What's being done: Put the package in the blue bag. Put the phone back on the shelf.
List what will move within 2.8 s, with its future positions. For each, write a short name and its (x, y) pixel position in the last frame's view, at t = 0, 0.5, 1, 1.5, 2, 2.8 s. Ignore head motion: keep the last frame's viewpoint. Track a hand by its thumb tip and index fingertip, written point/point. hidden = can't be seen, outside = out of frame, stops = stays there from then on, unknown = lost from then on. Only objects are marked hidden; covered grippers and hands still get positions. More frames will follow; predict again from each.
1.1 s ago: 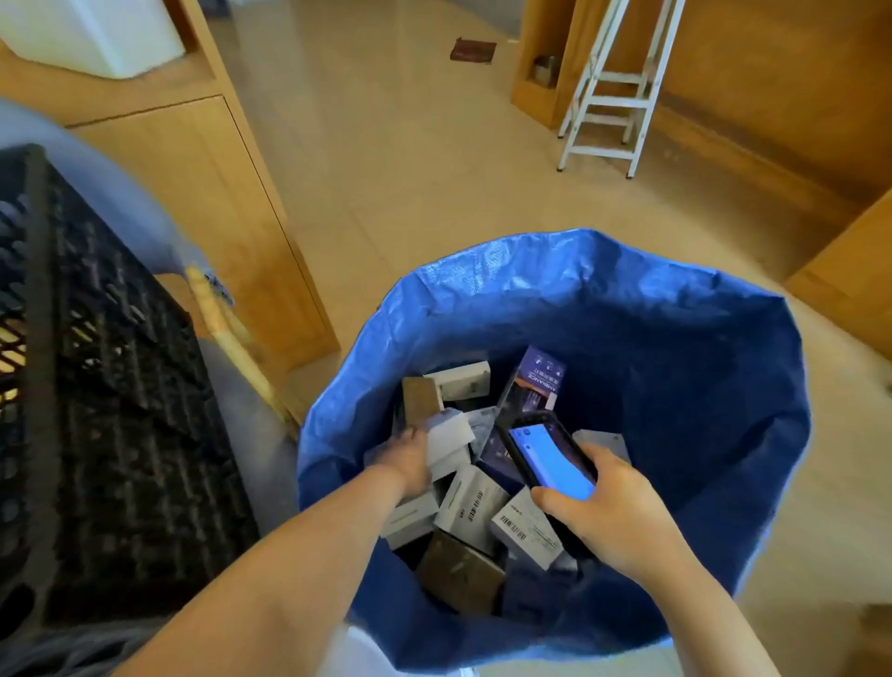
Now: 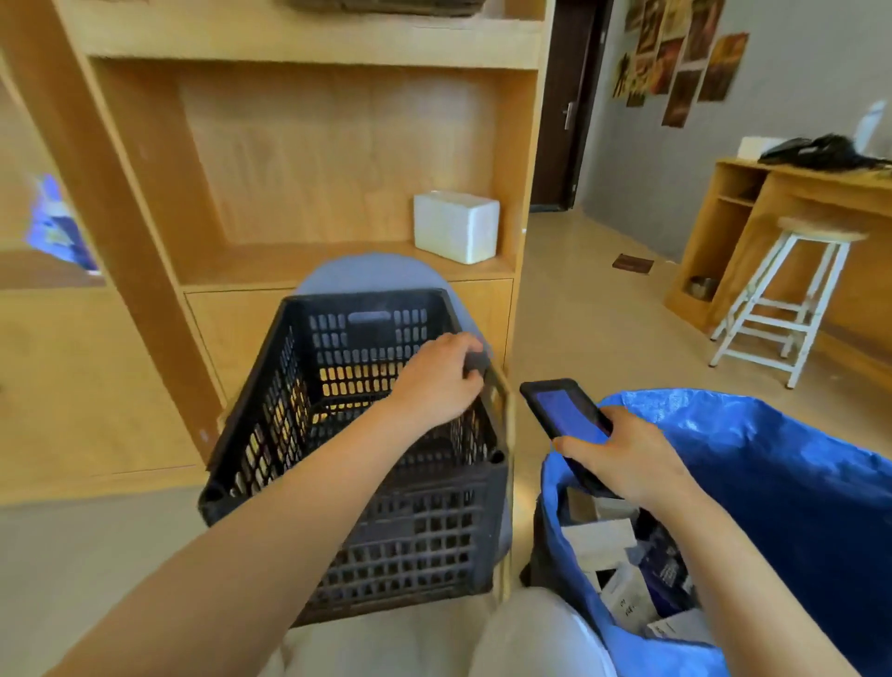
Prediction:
black phone with lit blue screen: (571, 423) (414, 354) (258, 162) outside outside outside
left hand: (477, 369)/(481, 344) (316, 348)/(320, 327) (144, 192)/(149, 179) outside outside outside
right hand: (555, 439)/(581, 434) (398, 372)/(425, 361) (247, 175)/(271, 174) outside outside outside

